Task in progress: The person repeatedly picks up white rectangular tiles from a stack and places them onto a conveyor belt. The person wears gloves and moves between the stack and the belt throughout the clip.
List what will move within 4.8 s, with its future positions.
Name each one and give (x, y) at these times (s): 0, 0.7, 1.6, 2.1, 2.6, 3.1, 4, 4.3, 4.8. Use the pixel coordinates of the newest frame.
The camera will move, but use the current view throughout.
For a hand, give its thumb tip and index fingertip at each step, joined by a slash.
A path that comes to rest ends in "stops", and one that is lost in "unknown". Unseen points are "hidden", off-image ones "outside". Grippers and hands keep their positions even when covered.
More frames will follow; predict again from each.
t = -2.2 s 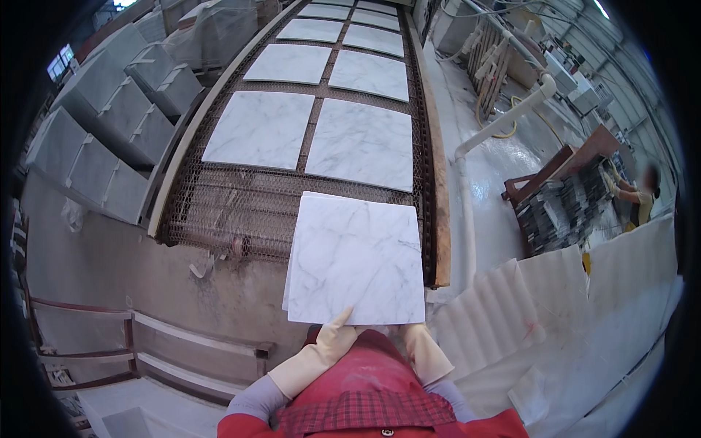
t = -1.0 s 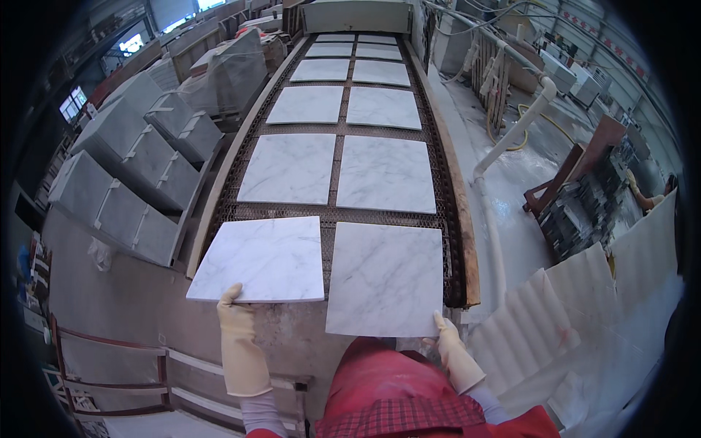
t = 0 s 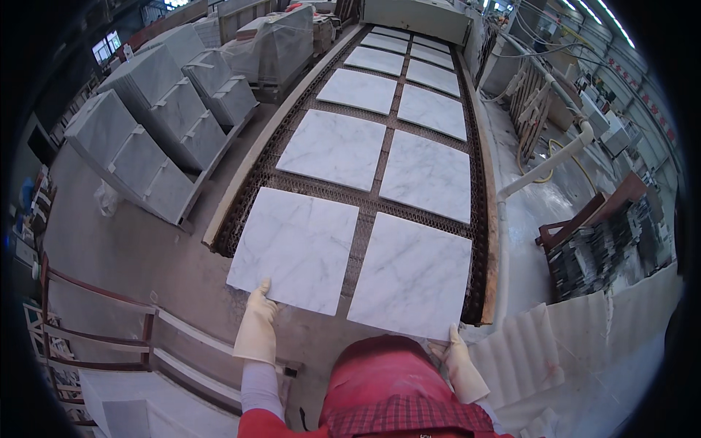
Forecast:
left hand: (265, 276)/(269, 279) (270, 271)/(273, 275) (339, 303)/(351, 306) (321, 329)/(332, 337) (285, 370)/(295, 377) (275, 405)/(283, 402) (280, 429)/(284, 426) (267, 434)/(272, 432) outside
right hand: (453, 325)/(441, 328) (454, 320)/(438, 327) (450, 325)/(432, 334) (454, 339)/(440, 341) (449, 371)/(438, 371) (378, 329)/(375, 330) (393, 355)/(392, 356) (368, 359)/(366, 358) (311, 379)/(307, 377)

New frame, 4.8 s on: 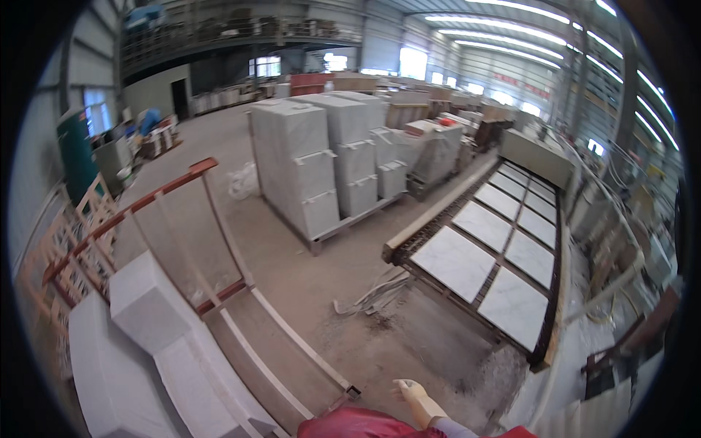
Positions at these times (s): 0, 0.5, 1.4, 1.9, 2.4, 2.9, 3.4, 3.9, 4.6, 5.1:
left hand: outside (296, 421)/(301, 424) (284, 423)/(294, 433) (314, 376)/(321, 381) (317, 330)/(322, 322) (327, 338)/(338, 338) (399, 389)/(390, 400) (400, 401)/(390, 409) (294, 411)/(297, 416) (289, 419)/(293, 425)
right hand: (401, 381)/(395, 381) (454, 412)/(449, 412) (436, 407)/(431, 406) (345, 386)/(338, 390) (297, 388)/(314, 395) (322, 378)/(326, 385) (361, 333)/(361, 321) (356, 358)/(355, 350) (438, 412)/(435, 415) (436, 412)/(433, 412)

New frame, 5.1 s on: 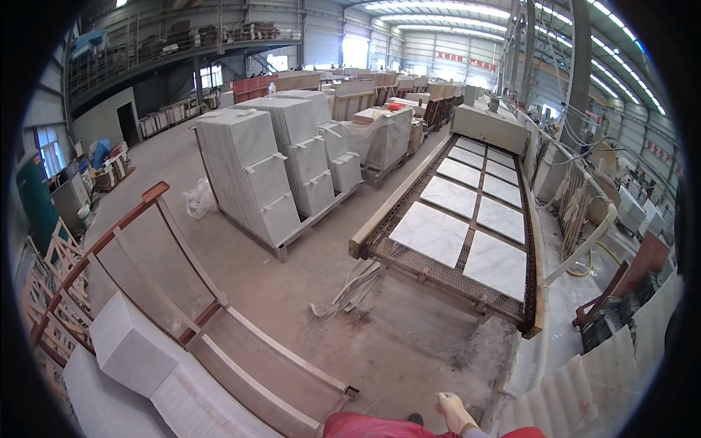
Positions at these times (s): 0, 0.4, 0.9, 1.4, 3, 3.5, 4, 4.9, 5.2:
pair of white marble tiles: (139, 360) (139, 360) (139, 360) (139, 360) (139, 360) (139, 360) (138, 361) (142, 364) (151, 374)
left hand: (297, 434)/outside (297, 437)/outside outside outside outside (114, 380)/(114, 390) (105, 364)/(110, 378) (105, 365)/(106, 372) (109, 376)/(111, 374)
right hand: (441, 395)/(437, 395) (434, 391)/(432, 394) (441, 399)/(437, 401) (437, 394)/(435, 397) (388, 350)/(389, 353) (301, 344)/(304, 346) (211, 361)/(219, 363) (150, 343)/(152, 331) (159, 357)/(156, 353)

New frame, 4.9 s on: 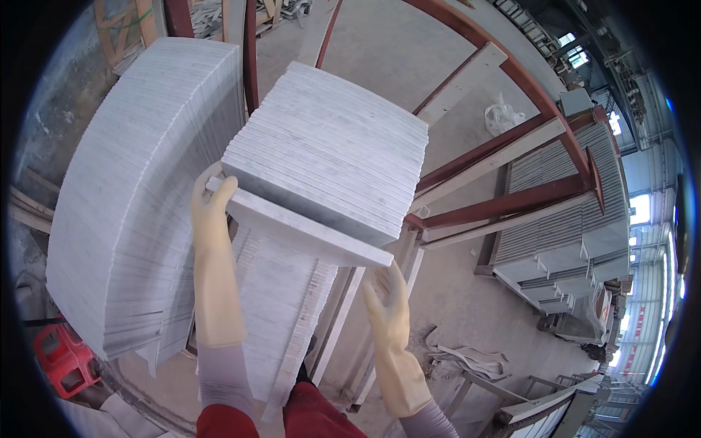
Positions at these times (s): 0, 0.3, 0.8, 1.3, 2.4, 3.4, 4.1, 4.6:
pair of white marble tiles: (299, 228) (293, 260) (291, 297) (369, 414) outside outside outside outside
left hand: (234, 180)/(221, 168) (217, 228)/(224, 210) (200, 281)/(212, 290) (354, 388)/(356, 390) outside outside outside outside
right hand: (370, 283)/(389, 260) (344, 290)/(345, 272) (347, 317)/(344, 303) (403, 436)/(404, 428) outside outside outside outside

